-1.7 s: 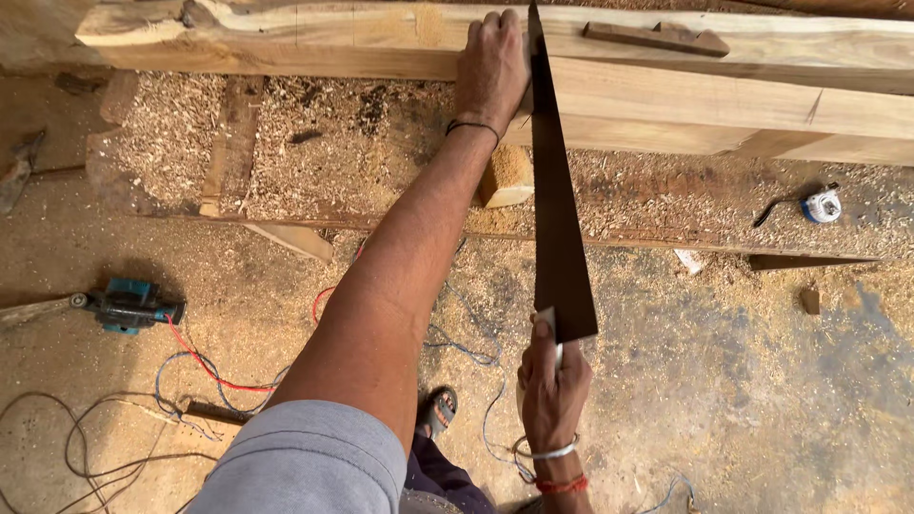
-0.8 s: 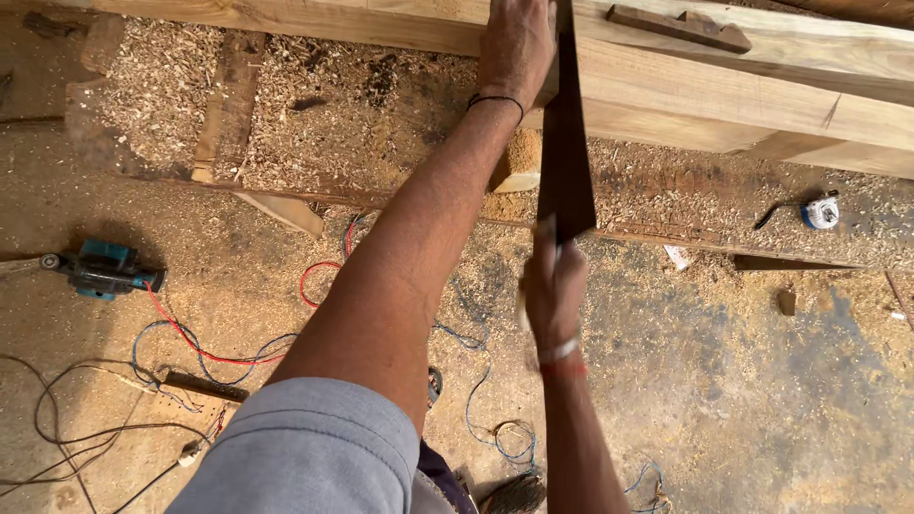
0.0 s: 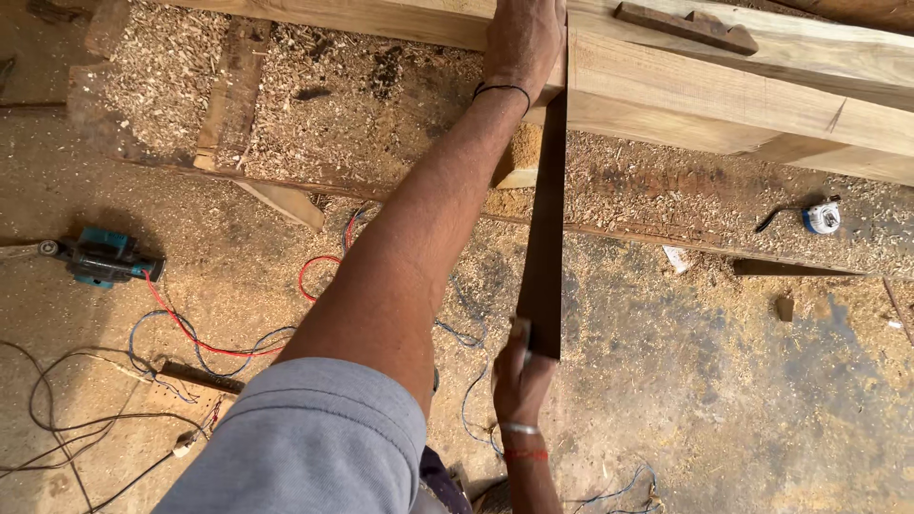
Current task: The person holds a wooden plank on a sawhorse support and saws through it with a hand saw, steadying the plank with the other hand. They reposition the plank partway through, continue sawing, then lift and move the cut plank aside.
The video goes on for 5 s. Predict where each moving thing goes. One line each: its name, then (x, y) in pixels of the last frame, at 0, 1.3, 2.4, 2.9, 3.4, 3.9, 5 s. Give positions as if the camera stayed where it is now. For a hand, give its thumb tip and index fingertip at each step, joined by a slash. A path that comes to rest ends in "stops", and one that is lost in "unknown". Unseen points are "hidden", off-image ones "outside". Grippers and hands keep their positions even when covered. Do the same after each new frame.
hand saw with white handle: (547, 236) (570, 345) (773, 73) (686, 0) outside (690, 4) outside
pale planed wooden plank: (707, 100) (818, 132) (810, 109) (705, 119) (678, 122) (718, 109) (790, 96)
left hand: outside (547, 19)/(529, 31) (545, 60)/(521, 68) (537, 36)/(516, 63) (530, 36)/(507, 65) (572, 45)/(541, 71) (589, 88)/(555, 87)
right hand: (525, 323)/(514, 319) (561, 383)/(543, 379) (707, 203)/(719, 200) (722, 102)/(732, 74) (710, 97)/(717, 81) (752, 89)/(750, 75) outside

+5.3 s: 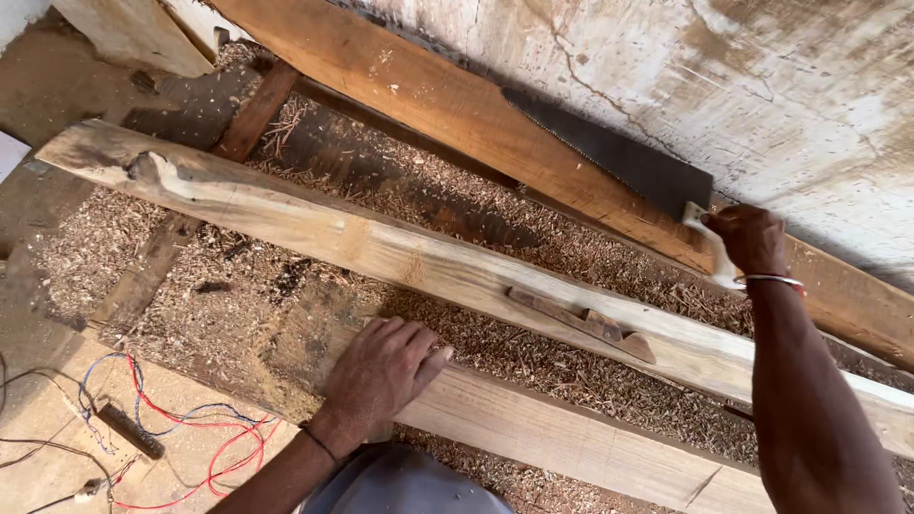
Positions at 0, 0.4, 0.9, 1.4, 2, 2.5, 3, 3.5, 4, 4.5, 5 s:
hand saw with white handle: (643, 171) (645, 178) (589, 204) stops
pale planed wooden plank: (628, 457) (637, 462) (622, 466) (634, 471) (575, 458) (694, 488) (621, 472) (588, 475) (563, 482) (550, 469) (546, 469)
small dark wooden marking gauge: (581, 323) (581, 323) (565, 308) (476, 225) (490, 230) stops
left hand: (445, 357)/(422, 350) (437, 357)/(415, 355) (456, 355)/(437, 354) (471, 358)/(455, 349) (362, 424)/(375, 319) (376, 432)/(420, 336) (386, 446)/(413, 361) (352, 449)/(375, 364) (372, 392)/(362, 365) (354, 355)/(355, 353) (340, 365)/(342, 366)
right hand: (699, 216)/(699, 214) (669, 248)/(678, 240) (582, 323)/(578, 309) (511, 223)/(487, 213) (635, 439)/(661, 418) (650, 484)/(617, 441) (651, 470)/(619, 427) outside/(625, 466) (641, 501)/(616, 464) (628, 498)/(600, 464) (616, 513)/(576, 471)

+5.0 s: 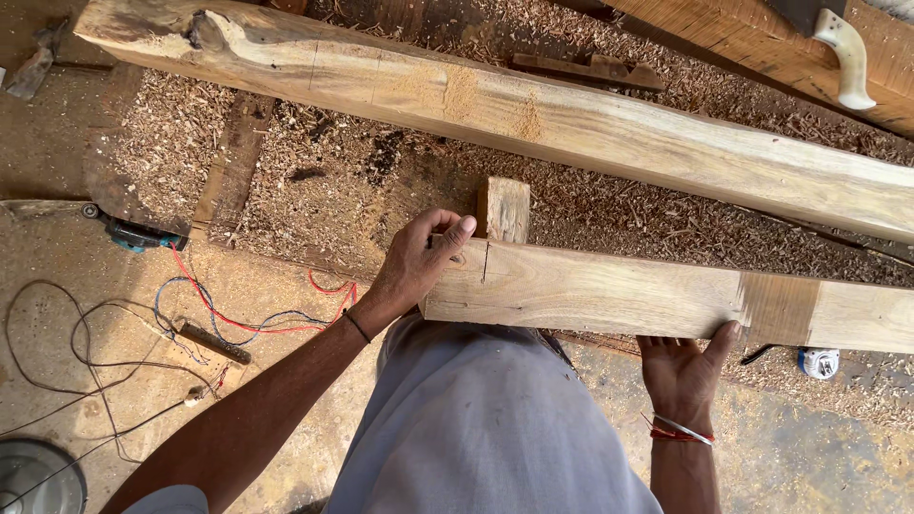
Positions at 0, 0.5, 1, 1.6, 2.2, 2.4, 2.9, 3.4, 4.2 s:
hand saw with white handle: (814, 20) (814, 20) (814, 20) (814, 20) (814, 20) (814, 20) (814, 20) (814, 20) outside
pale planed wooden plank: (678, 301) (754, 304) (776, 309) (783, 299) (697, 258) (712, 248) (722, 240) (770, 256) (694, 245)
left hand: (471, 225)/(458, 233) (456, 232)/(445, 238) (448, 237)/(431, 231) (442, 220)/(441, 244) (442, 174)/(453, 225) (457, 179)/(463, 207) (477, 159)/(483, 172) (505, 192)/(492, 191) (495, 171)/(491, 182)
right hand: (739, 333)/(674, 311) (725, 333)/(667, 310) (722, 346)/(662, 307) (736, 338)/(674, 324) (707, 285)/(706, 286) (705, 273)/(713, 280) (706, 263)/(693, 274) (820, 94)/(816, 101) (811, 80)/(827, 94)

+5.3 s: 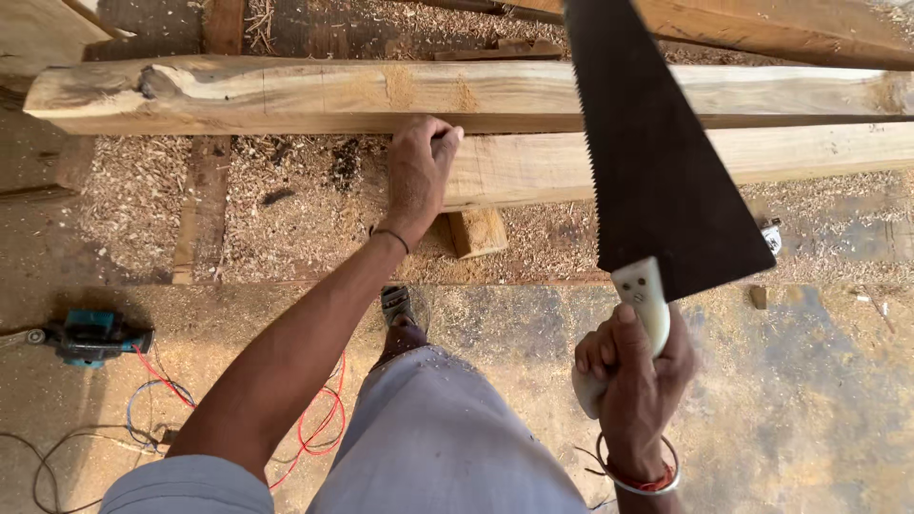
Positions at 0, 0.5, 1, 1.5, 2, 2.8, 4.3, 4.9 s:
hand saw with white handle: (657, 171) (620, 289) (540, 257) (536, 251) (528, 229) (516, 169) (527, 201) (523, 191)
pale planed wooden plank: (743, 154) (705, 156) (672, 159) (672, 152) (657, 149) stops
left hand: (458, 131)/(450, 139) (450, 121)/(433, 108) (467, 120)/(444, 127) (468, 105)/(430, 111) (451, 93)/(400, 97) (461, 100)/(432, 123) (471, 99)/(439, 125) (473, 96)/(452, 127)
right hand: (632, 307)/(623, 317) (590, 422)/(586, 421) (543, 376)/(529, 359) (549, 359)/(533, 328) (546, 347)/(526, 309) (525, 270)/(511, 284) (539, 298)/(528, 321) (531, 287)/(517, 291)

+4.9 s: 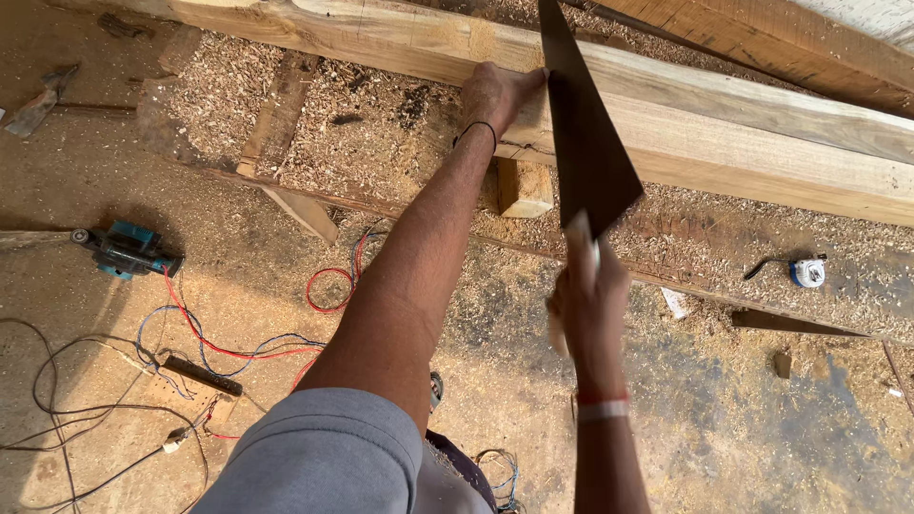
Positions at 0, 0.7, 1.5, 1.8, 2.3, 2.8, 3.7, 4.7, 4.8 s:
hand saw with white handle: (586, 143) (579, 87) (591, 213) (586, 134) (596, 218) (599, 269) (581, 95) (596, 189) (585, 106)
right hand: (578, 230)/(559, 243) (569, 158)/(553, 185) (578, 317)/(559, 310) (575, 214)/(559, 237) (587, 317)/(563, 339) (585, 378)/(568, 373) (567, 162)/(554, 192) (597, 293)/(568, 300) (581, 182)/(557, 213)

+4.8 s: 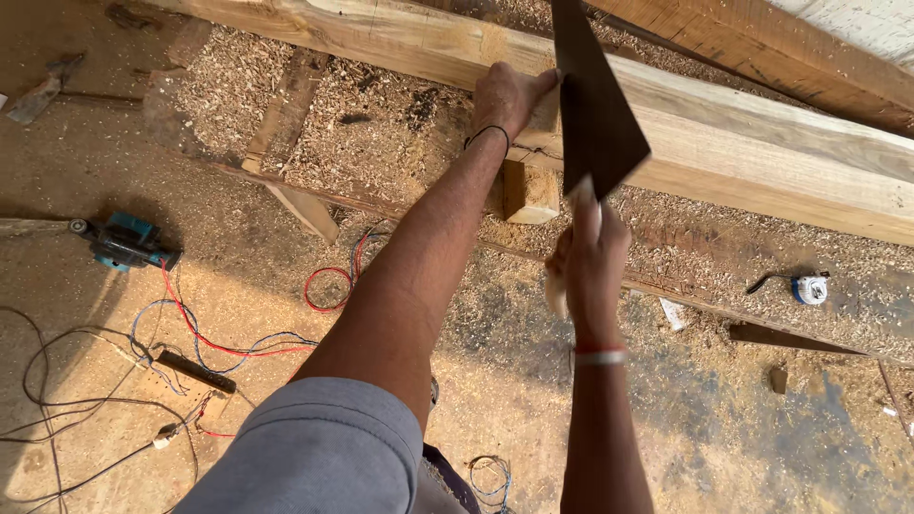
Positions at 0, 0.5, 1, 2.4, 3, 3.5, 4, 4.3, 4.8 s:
hand saw with white handle: (597, 114) (602, 205) (605, 278) (593, 113) (593, 106) (597, 181) (607, 265) (591, 152) (594, 113)
right hand: (590, 190)/(564, 221) (592, 305)/(566, 305) (595, 385)/(570, 369) (579, 190)/(561, 218) (580, 190)/(557, 216) (587, 270)/(570, 274) (598, 376)/(576, 369) (571, 235)/(549, 249) (576, 188)/(555, 217)

